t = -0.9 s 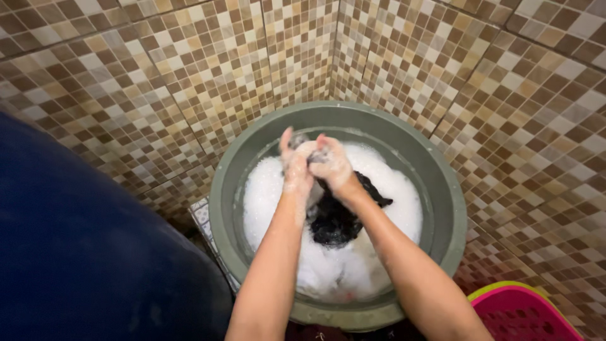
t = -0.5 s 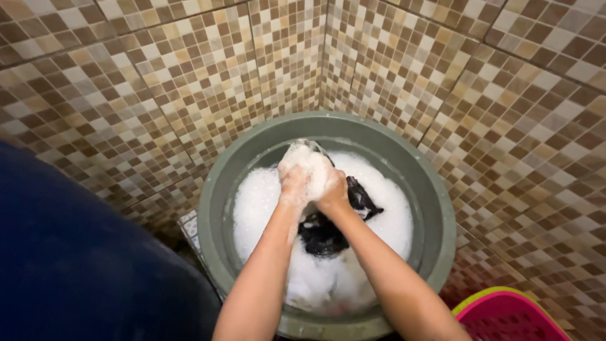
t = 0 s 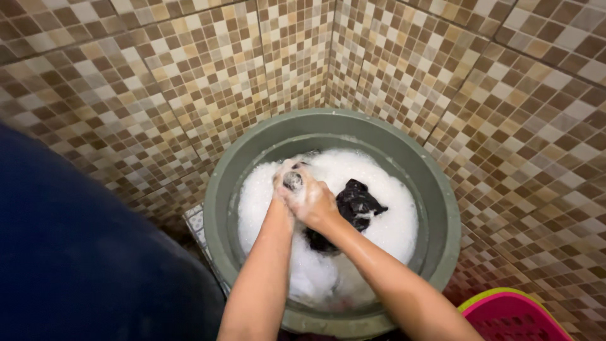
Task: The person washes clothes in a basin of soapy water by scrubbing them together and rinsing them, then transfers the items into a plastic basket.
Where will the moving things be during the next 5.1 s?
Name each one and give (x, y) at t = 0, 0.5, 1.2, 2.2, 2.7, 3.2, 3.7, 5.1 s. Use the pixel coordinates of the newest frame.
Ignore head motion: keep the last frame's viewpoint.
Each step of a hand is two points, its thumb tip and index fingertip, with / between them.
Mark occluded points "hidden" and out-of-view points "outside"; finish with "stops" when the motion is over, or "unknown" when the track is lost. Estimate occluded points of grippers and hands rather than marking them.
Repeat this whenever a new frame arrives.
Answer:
black wet garment: (339, 207) (333, 206) (342, 226) (337, 210) (341, 210) (337, 194) (332, 224) (320, 160)
left hand: (292, 157)/(297, 156) (301, 140)/(301, 128) (341, 248)/(327, 234) (346, 207)/(350, 190) (352, 176)/(344, 170) (322, 206)/(323, 197) (320, 199)/(330, 191) (269, 140)/(265, 126)
right hand: (285, 192)/(299, 162) (330, 177)/(320, 159) (342, 229)/(327, 219) (330, 194)/(327, 189) (341, 137)/(332, 140) (299, 241)/(281, 230) (309, 212)/(305, 183) (338, 175)/(342, 165)

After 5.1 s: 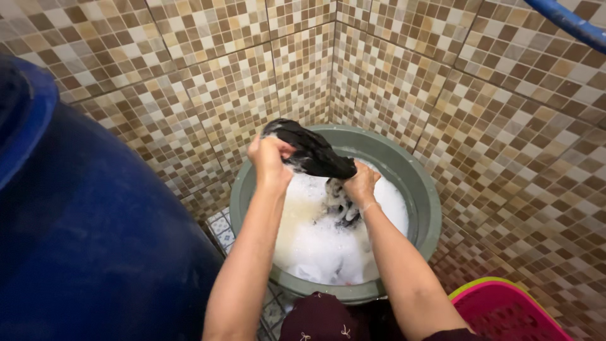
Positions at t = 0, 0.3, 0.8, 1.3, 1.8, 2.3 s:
black wet garment: (322, 161) (307, 154) (313, 158) (316, 154) (328, 147) (332, 135)
left hand: (282, 143)/(280, 134) (251, 133)/(248, 127) (296, 110)/(286, 107) (252, 126)/(249, 132) (329, 205)/(291, 158) (320, 180)/(309, 177)
right hand: (338, 175)/(341, 167) (349, 176)/(351, 163) (300, 220)/(319, 159) (351, 145)/(345, 142) (331, 107)/(328, 101) (387, 101)/(354, 93)

